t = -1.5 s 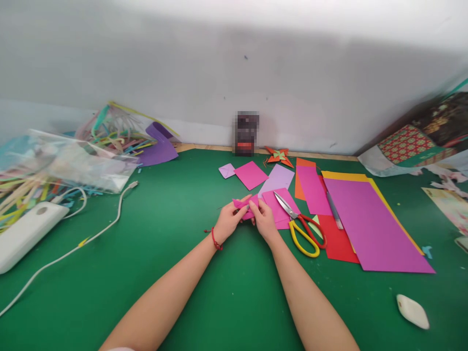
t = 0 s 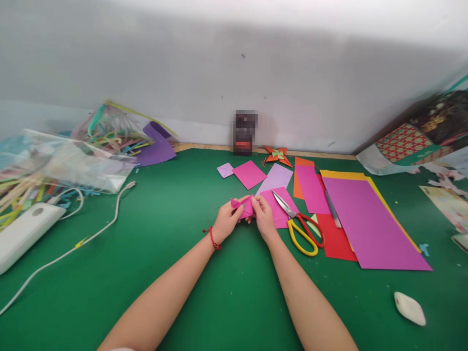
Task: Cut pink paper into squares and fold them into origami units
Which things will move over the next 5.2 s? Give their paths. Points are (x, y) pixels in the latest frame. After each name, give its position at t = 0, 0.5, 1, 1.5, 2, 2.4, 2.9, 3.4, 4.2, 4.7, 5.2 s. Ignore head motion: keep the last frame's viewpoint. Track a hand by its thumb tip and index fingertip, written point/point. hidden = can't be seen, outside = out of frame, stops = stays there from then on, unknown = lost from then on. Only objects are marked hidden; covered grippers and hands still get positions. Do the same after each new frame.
pink folded origami paper: (245, 207) (245, 209) (245, 209) (246, 210) (247, 209) (247, 210) (244, 209) (245, 209) (249, 209) (256, 209) (253, 212)
left hand: (243, 205)/(249, 197) (246, 208)/(252, 197) (246, 207)/(253, 199) (247, 208)/(254, 200) (246, 208)/(254, 199) (247, 209)/(253, 201) (247, 207)/(252, 199) (247, 208)/(253, 200) (245, 210)/(254, 198) (251, 213)/(258, 201) (253, 209)/(256, 219)
right hand: (251, 198)/(250, 203) (253, 198)/(252, 205) (253, 198)/(252, 205) (255, 198)/(255, 207) (253, 199)/(252, 205) (251, 200)/(253, 205) (249, 201)/(251, 204) (249, 202)/(252, 205) (254, 198)/(252, 204) stops

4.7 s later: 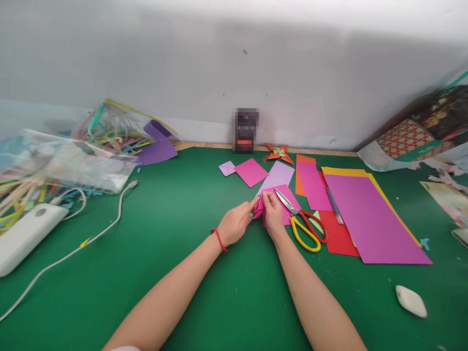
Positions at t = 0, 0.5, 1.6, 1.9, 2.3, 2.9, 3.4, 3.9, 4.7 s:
pink folded origami paper: (259, 207) (255, 209) (249, 204) (249, 209) (248, 203) stops
left hand: (253, 211)/(260, 198) (255, 207)/(258, 216) (249, 199)/(252, 212) (247, 199)/(248, 210) (243, 196)/(244, 203) (245, 198)/(245, 205) (241, 195)/(241, 208) (241, 195)/(243, 207) (237, 204)/(240, 212)
right hand: (262, 193)/(259, 198) (259, 194)/(255, 200) (250, 202)/(245, 196) (248, 207)/(242, 198) (244, 204)/(245, 200) (246, 203)/(247, 202) (245, 205)/(246, 204) stops

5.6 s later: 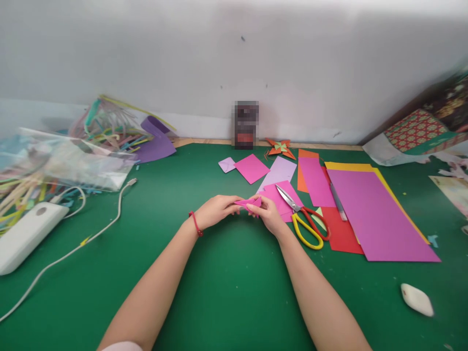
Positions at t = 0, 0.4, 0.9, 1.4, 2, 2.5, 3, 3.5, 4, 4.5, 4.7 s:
left hand: (243, 207)/(247, 206) (241, 203)/(242, 217) (245, 212)/(240, 222) (246, 211)/(240, 225) (250, 206)/(247, 218) (252, 215)/(248, 223) (254, 215)/(249, 224) (251, 214)/(241, 228) (252, 213)/(243, 228) (254, 215)/(249, 224) (253, 214)/(246, 227)
right hand: (247, 206)/(247, 205) (246, 206)/(247, 205) (243, 210)/(247, 210) (241, 211)/(244, 210) (249, 198)/(251, 205) (245, 205)/(249, 212) (245, 204)/(250, 210) (243, 202)/(250, 216) (244, 202)/(250, 216) stops

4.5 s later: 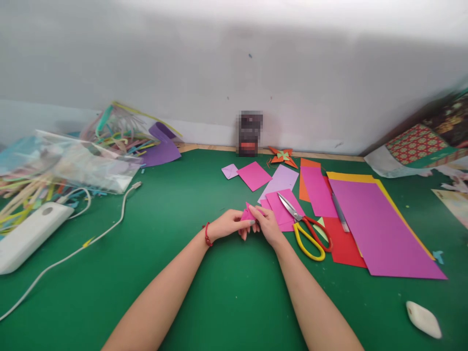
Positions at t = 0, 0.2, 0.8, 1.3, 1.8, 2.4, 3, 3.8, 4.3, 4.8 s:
pink folded origami paper: (248, 214) (249, 212) (246, 225) (244, 216) (247, 223) (247, 215) (248, 215) (245, 217) (245, 212) (244, 210)
left hand: (257, 223)/(251, 232) (255, 221)/(247, 235) (255, 222)/(244, 237) (251, 212)/(250, 228) (248, 209)/(243, 221) (246, 206)/(241, 215) (248, 206)/(242, 213) (246, 204)/(240, 218) (243, 203)/(239, 215) (245, 200)/(241, 209)

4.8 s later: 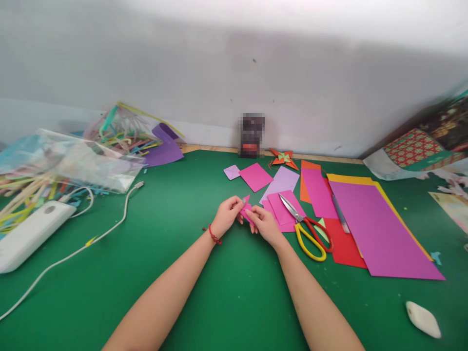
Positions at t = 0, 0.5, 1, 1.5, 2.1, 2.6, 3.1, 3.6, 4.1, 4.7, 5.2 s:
pink folded origami paper: (246, 211) (245, 207) (246, 206) (246, 205) (249, 202) (250, 202) (255, 199) (251, 202) stops
lilac folded origami unit: (232, 173) (232, 173) (232, 173) (232, 173) (233, 172) (219, 174) (239, 208) (234, 208) stops
left hand: (248, 201)/(243, 209) (247, 199)/(242, 208) (246, 200)/(244, 207) (239, 194)/(244, 205) (231, 171)/(227, 168) (217, 175)/(220, 172) (237, 205)/(237, 200) stops
right hand: (246, 211)/(247, 219) (244, 212)/(246, 218) (247, 211)/(249, 216) (250, 205)/(248, 211) (251, 201)/(249, 207) (253, 201)/(249, 204) (260, 202)/(256, 198) (256, 206)/(254, 201) (256, 208)/(253, 202) stops

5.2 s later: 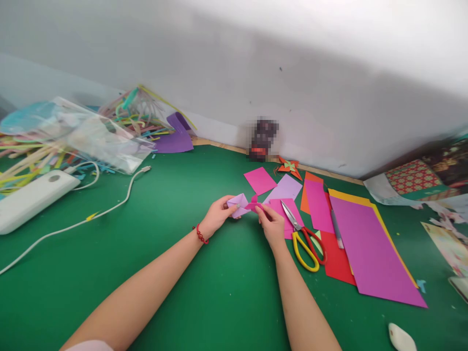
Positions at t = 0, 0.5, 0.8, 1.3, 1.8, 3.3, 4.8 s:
pink folded origami paper: (253, 205) (251, 205) (250, 206) (256, 210) (247, 215) (256, 215) (250, 213)
left hand: (241, 206)/(241, 201) (240, 206)/(240, 201) (239, 206)/(239, 202) (240, 213)/(243, 202) (237, 203)/(232, 188) (244, 206)/(241, 200) (240, 208)/(241, 201)
right hand: (257, 208)/(253, 207) (254, 210)/(250, 209) (253, 210)/(248, 209) (259, 208)/(255, 203) (245, 218)/(246, 207) (249, 210)/(254, 212) (248, 210)/(248, 213)

